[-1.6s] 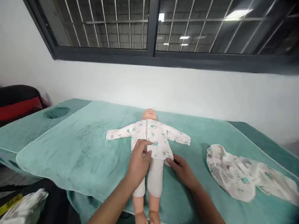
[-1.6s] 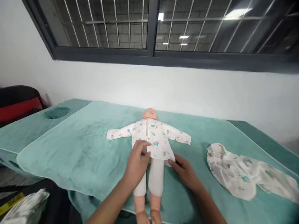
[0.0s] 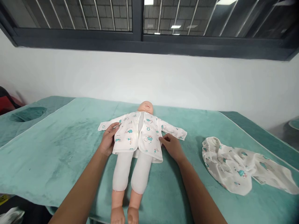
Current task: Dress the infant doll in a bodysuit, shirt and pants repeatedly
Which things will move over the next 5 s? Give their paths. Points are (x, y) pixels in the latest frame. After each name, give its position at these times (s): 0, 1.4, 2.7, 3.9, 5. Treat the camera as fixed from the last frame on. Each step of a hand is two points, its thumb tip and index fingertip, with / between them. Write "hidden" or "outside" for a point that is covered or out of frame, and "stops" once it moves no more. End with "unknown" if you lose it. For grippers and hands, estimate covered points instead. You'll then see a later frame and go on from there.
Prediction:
white printed baby pants: (242, 167) (242, 167) (242, 167) (162, 188) (118, 178)
left hand: (121, 127)/(119, 124) (127, 130)/(124, 130) (127, 163)/(122, 154) (142, 178)/(141, 169) (73, 144)/(106, 143)
right hand: (159, 138)/(163, 143) (168, 130)/(168, 136) (165, 159)/(164, 160) (142, 172)/(143, 173) (137, 211)/(136, 209)

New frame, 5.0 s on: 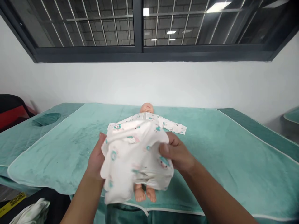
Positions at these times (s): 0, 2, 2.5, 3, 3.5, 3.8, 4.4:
white printed baby pants: (135, 159) (138, 175) (137, 175) (138, 173) (139, 166) (137, 166) (132, 162)
left hand: (107, 130)/(125, 133) (138, 149)/(137, 140) (137, 150)/(136, 141) (138, 146)/(137, 136) (146, 173)/(150, 150) (141, 137)/(137, 130) (138, 134)/(138, 129)

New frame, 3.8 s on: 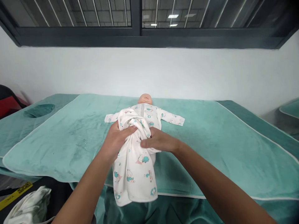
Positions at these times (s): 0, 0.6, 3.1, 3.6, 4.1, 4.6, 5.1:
white printed baby pants: (135, 156) (130, 152) (146, 162) (144, 153) (143, 146) (137, 153) (139, 156)
left hand: (138, 127)/(135, 121) (135, 125)/(135, 120) (150, 147)/(153, 136) (140, 133)/(142, 132) (136, 132)/(132, 133) (134, 134)/(135, 132) (138, 140)/(139, 137)
right hand: (138, 144)/(135, 142) (141, 152)/(133, 147) (160, 147)/(155, 141) (158, 138)/(157, 136) (161, 136)/(163, 131) (149, 141)/(144, 131) (141, 134)/(142, 132)

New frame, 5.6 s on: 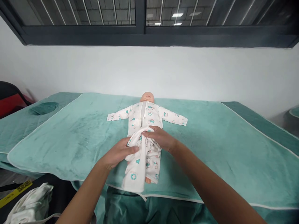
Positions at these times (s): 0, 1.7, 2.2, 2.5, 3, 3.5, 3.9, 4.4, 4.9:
white printed baby pants: (142, 157) (138, 176) (134, 164) (138, 159) (140, 158) (140, 158) (140, 158) (140, 163) (140, 160)
left hand: (141, 144)/(143, 142) (128, 175)/(127, 171) (124, 149)/(123, 149) (123, 133)/(119, 143) (134, 134)/(132, 130) (115, 122)/(114, 125) (125, 133)/(125, 135) (127, 148)/(129, 149) (127, 147)/(133, 144)
right hand: (141, 133)/(138, 134) (134, 160)/(136, 157) (136, 159)/(138, 152) (138, 147)/(141, 145) (147, 137)/(145, 134) (176, 119)/(176, 122) (172, 134)/(172, 134) (149, 156)/(149, 152) (153, 146)/(159, 148)

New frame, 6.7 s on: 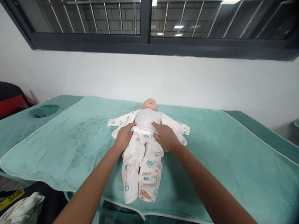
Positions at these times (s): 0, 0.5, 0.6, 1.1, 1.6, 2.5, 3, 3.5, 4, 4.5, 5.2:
white printed baby pants: (143, 161) (144, 155) (144, 154) (146, 151) (147, 151) (147, 153) (147, 151) (147, 151) (146, 149) (146, 147) (147, 142)
left hand: (132, 131)/(137, 125) (138, 124)/(137, 124) (136, 121)/(136, 124) (132, 135)/(135, 132) (133, 131)/(131, 131) (134, 126)/(132, 125) (134, 124)/(136, 124) (137, 125)/(131, 127) (135, 123)/(132, 126) (136, 112)/(133, 115) (134, 122)/(134, 123)
right hand: (156, 132)/(152, 123) (157, 123)/(160, 122) (157, 123)/(161, 126) (161, 129)/(163, 131) (162, 128)/(167, 130) (162, 126)/(159, 124) (162, 124)/(159, 121) (160, 118)/(157, 119) (156, 119)/(157, 121) (156, 114)/(158, 117) (159, 121)/(161, 126)

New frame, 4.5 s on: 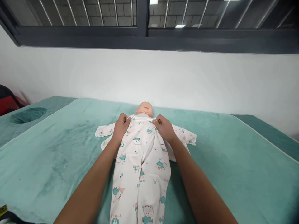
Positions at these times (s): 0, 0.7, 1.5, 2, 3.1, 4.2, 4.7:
white printed baby pants: (141, 167) (142, 161) (143, 167) (146, 166) (144, 162) (140, 165) (140, 162)
left hand: (130, 119)/(127, 122) (128, 131)/(127, 132) (129, 142)/(134, 134) (131, 145)/(137, 138) (133, 139)/(136, 136) (132, 148)/(134, 144) (131, 139)/(134, 135)
right hand: (154, 121)/(157, 125) (158, 130)/(161, 136) (158, 141)/(154, 137) unknown

